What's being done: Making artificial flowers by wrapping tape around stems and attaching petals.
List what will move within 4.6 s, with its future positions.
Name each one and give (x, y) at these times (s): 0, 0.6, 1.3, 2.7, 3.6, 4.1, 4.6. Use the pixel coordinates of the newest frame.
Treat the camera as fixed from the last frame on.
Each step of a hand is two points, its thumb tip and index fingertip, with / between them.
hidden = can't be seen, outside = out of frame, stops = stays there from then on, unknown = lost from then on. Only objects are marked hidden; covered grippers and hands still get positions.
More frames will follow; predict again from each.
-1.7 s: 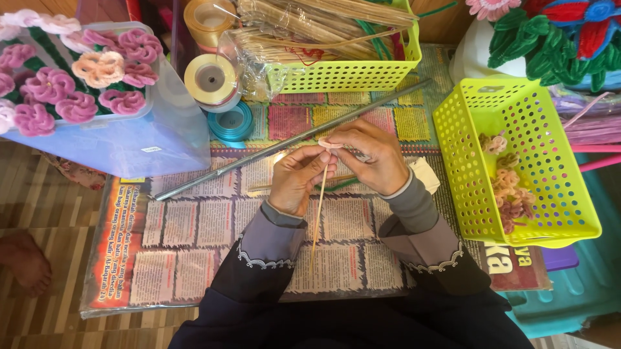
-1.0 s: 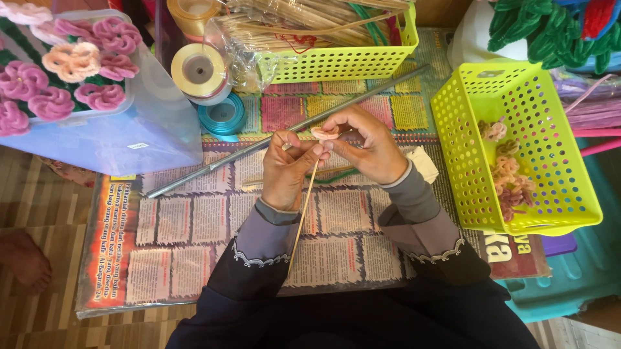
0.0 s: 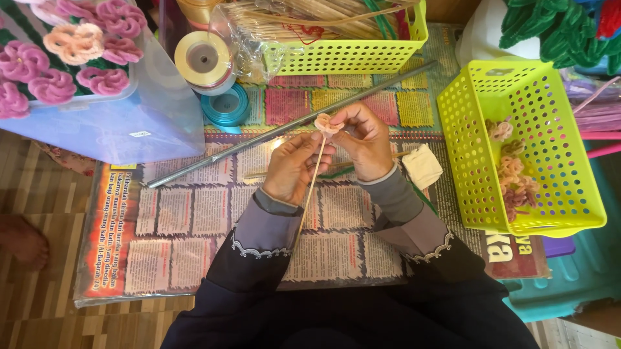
peach pipe-cleaner flower on a wooden skewer: (327, 125) (331, 128) (330, 137) (280, 114) (330, 135) (329, 166) (354, 153)
green pipe cleaner: (345, 170) (345, 170) (345, 170) (385, 171) (478, 94) (458, 62) (377, 43)
left hand: (314, 138)/(323, 138) (315, 135)/(324, 137) (319, 147)/(327, 148) (275, 128)/(280, 125) (324, 146)/(326, 145) (330, 154)/(332, 150) (338, 162)/(342, 156)
right hand: (331, 130)/(336, 123) (335, 135)/(340, 125) (334, 140)/(341, 129) (312, 173)/(311, 168) (347, 151)/(339, 149) (332, 149)/(337, 145) (334, 150)/(333, 148)

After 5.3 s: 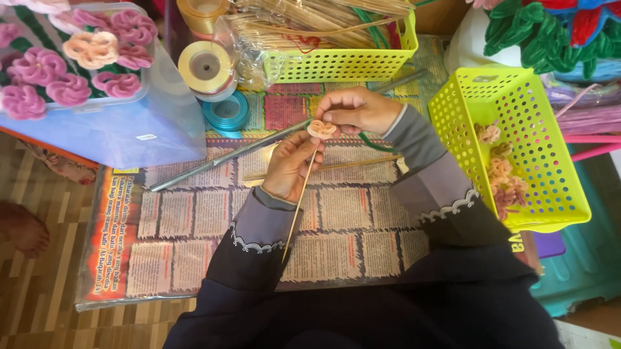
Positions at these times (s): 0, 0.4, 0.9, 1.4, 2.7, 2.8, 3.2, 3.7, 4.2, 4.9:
green pipe cleaner: (374, 145) (364, 167) (358, 172) (369, 172) (407, 173) (407, 175) (411, 173) (414, 187) (344, 172) (360, 170)
left hand: (314, 139)/(320, 135) (310, 138)/(313, 135) (313, 140)/(307, 130) (308, 139)/(303, 133) (307, 140)/(302, 130) (306, 140)/(303, 131) (305, 141)/(306, 132) (308, 142)/(303, 137) (310, 141)/(306, 136) (319, 147)/(308, 128)
right hand: (327, 120)/(318, 126) (332, 134)/(326, 133) (326, 131)/(320, 132) (324, 136)/(321, 129) (322, 134)/(320, 134) (323, 135)/(321, 134) (321, 135)/(317, 115) (320, 128)/(317, 127) (319, 129)/(321, 125) (326, 127)/(325, 124)

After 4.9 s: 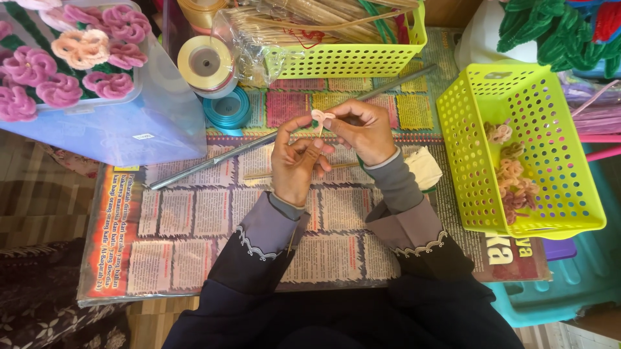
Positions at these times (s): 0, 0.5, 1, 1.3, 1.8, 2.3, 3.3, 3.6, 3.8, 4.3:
green pipe cleaner: (362, 165) (418, 189) (358, 172) (353, 174) (348, 178) (353, 172) (350, 173) (347, 174) (346, 174) (352, 174)
left hand: (320, 141)/(309, 121) (316, 140)/(311, 127) (318, 142)/(316, 137) (315, 139)/(313, 134) (318, 140)/(317, 136) (315, 137)/(316, 133) (311, 135)/(314, 131) (312, 136)/(307, 130) (312, 137)/(305, 129) (323, 143)/(316, 125)
right hand: (328, 121)/(327, 117) (324, 122)/(322, 119) (324, 124)/(323, 121) (325, 125)/(325, 115) (313, 130)/(332, 105) (326, 128)/(332, 101) (322, 126)/(321, 116) (321, 124)/(324, 118) (321, 126)/(324, 119) (327, 124)/(332, 116)

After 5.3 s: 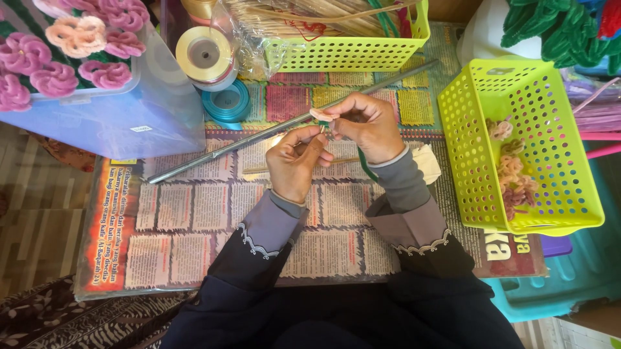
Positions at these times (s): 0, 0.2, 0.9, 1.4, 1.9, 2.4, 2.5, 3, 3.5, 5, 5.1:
peach pipe-cleaner flower on a wooden skewer: (323, 115) (322, 115) (323, 109) (326, 112) (324, 112) (319, 105) (316, 105) (315, 102) (313, 107) (315, 110) (315, 111)
green pipe cleaner: (365, 167) (362, 169) (362, 166) (358, 167) (357, 167) (357, 166) (325, 118) (343, 136) (314, 117) (344, 141) (344, 143)
left hand: (321, 138)/(320, 128) (320, 137)/(319, 127) (321, 137)/(321, 128) (325, 138)/(324, 126) (324, 136)/(323, 124) (316, 130)/(316, 122) (313, 128)/(313, 122) stops
right hand: (334, 118)/(331, 114) (329, 122)/(330, 114) (337, 115)/(327, 105) (336, 119)/(337, 115) (335, 115)/(334, 112) (329, 111)/(331, 100) (331, 111)/(335, 102) (323, 119)/(320, 111) (318, 119)/(321, 116) (324, 120)/(325, 114) (323, 121)/(324, 114)

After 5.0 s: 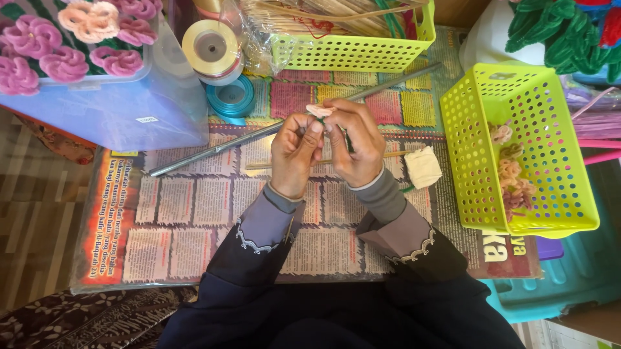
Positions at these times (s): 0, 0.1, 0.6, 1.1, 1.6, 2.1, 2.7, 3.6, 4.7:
peach pipe-cleaner flower on a wooden skewer: (318, 111) (319, 113) (312, 107) (328, 114) (336, 120) (373, 147) (327, 111) (364, 133) (351, 115)
green pipe cleaner: (347, 142) (347, 145) (359, 134) (370, 131) (451, 104) (363, 149) (330, 130) (353, 137) (335, 124)
left hand: (317, 126)/(317, 129) (317, 126)/(317, 129) (310, 119)/(311, 123) (324, 127)/(322, 129) (337, 134)/(334, 135) (358, 160)/(356, 156) (322, 129)/(319, 128) (347, 148)/(346, 144) (332, 136)/(333, 136)
right hand: (328, 122)/(330, 116) (327, 122)/(328, 116) (339, 125)/(338, 109) (350, 112)/(350, 106) (349, 124)/(342, 122) (358, 130)/(357, 142) (338, 146)/(334, 140) (351, 117)/(350, 128) (341, 131)/(332, 124)

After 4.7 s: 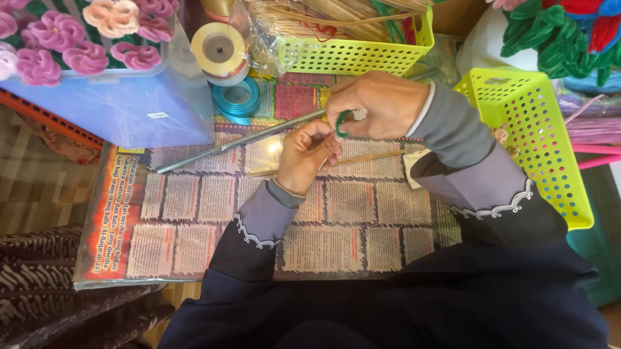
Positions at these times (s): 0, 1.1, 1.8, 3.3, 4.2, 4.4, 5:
peach pipe-cleaner flower on a wooden skewer: (355, 116) (316, 98) (335, 106) (340, 128) (315, 104) (310, 99) (312, 91)
green pipe cleaner: (341, 124) (314, 112) (366, 183) (394, 174) (336, 136) (338, 131) (342, 190)
left hand: (337, 136)/(337, 137) (310, 119)/(309, 117) (321, 125)/(326, 120) (340, 141)/(346, 133) (318, 126)/(316, 121) (315, 120)/(314, 114) (317, 112)/(314, 111)
right hand: (346, 130)/(338, 124) (320, 129)/(320, 130) (368, 112)/(357, 102) (353, 130)/(337, 114) (331, 140)/(336, 122) (326, 134)/(337, 111) (337, 126)/(340, 108)

